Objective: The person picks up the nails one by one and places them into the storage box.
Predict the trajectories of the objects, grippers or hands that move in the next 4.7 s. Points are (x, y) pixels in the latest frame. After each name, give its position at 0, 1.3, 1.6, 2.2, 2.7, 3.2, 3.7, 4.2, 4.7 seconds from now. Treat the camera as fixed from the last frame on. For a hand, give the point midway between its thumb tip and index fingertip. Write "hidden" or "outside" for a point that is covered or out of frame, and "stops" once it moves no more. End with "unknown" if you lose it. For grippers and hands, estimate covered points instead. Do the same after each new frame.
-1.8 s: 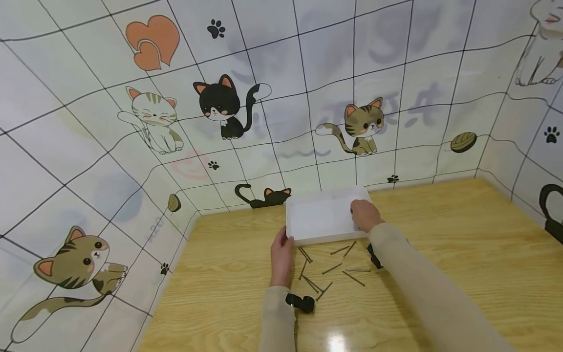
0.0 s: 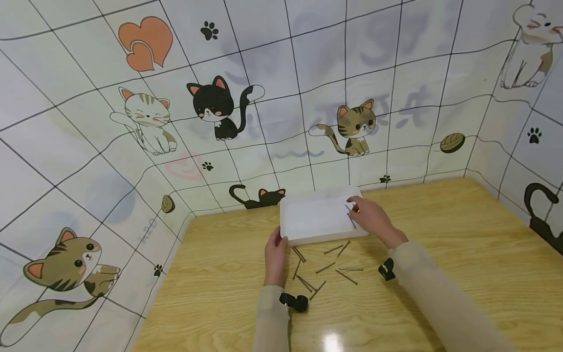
metal nail: (333, 249) (333, 249) (333, 249) (333, 249) (334, 252) (332, 262) stops
right hand: (352, 207) (347, 227) (346, 232) (342, 247) (347, 253) (349, 259) (348, 261) (348, 260) (347, 253)

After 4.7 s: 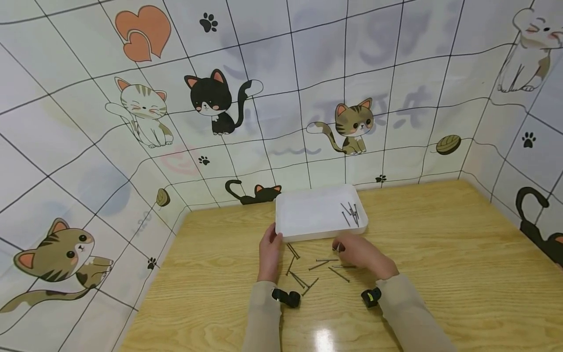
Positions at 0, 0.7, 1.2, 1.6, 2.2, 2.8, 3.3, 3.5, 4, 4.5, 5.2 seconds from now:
metal nail: (338, 251) (333, 241) (332, 228) (333, 211) (332, 207) (335, 207) stops
right hand: (341, 251) (334, 238) (333, 225) (336, 209) (335, 203) (338, 203) (338, 206) (338, 207) (337, 209) (336, 203) (336, 198)

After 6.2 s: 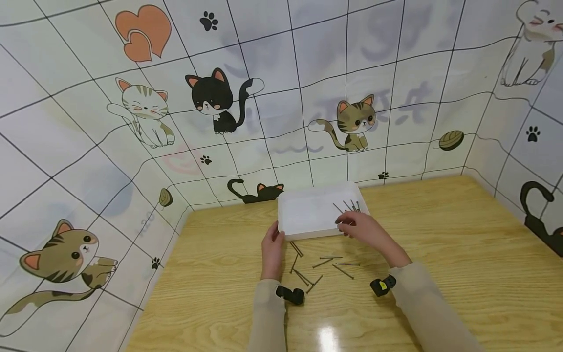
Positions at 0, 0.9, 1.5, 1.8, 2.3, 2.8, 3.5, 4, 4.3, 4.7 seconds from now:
metal nail: (330, 257) (330, 257) (330, 257) (330, 257) (330, 261) (329, 262) (329, 251) (332, 235) (338, 216) (337, 210)
right hand: (340, 226) (337, 239) (336, 248) (337, 256) (343, 263) (344, 264) (343, 251) (346, 235) (349, 218) (349, 211)

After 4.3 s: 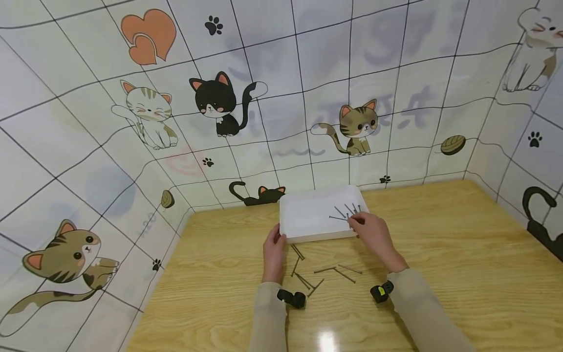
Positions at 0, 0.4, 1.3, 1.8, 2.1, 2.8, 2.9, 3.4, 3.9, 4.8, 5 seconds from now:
right hand: (351, 222) (351, 215) (350, 223) (350, 227) (350, 228) (347, 221) (346, 221) (347, 227) (345, 244) (348, 256) (348, 260)

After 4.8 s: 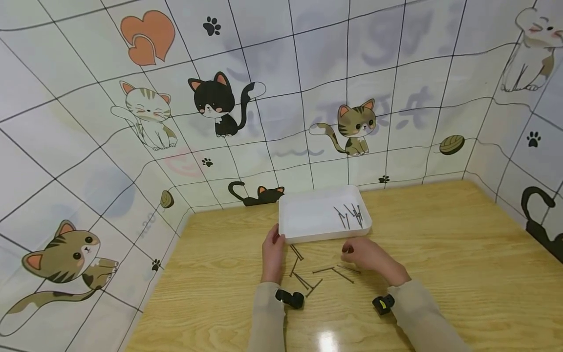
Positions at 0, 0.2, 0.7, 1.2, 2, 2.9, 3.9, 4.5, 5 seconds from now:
metal nail: (349, 269) (349, 269) (349, 269) (343, 268) (341, 267) (344, 249) (335, 207) (334, 205) (334, 211)
right hand: (346, 256) (346, 260) (346, 270) (348, 274) (347, 274) (346, 251) (338, 208) stops

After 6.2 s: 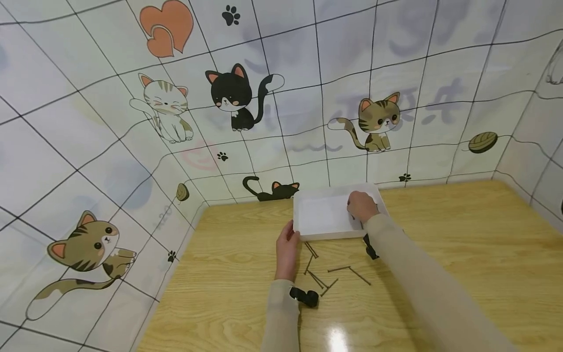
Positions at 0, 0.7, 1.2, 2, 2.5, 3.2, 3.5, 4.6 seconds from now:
right hand: (353, 207) (353, 204) (360, 220) (366, 247) (366, 258) (365, 272) (369, 273) (372, 276)

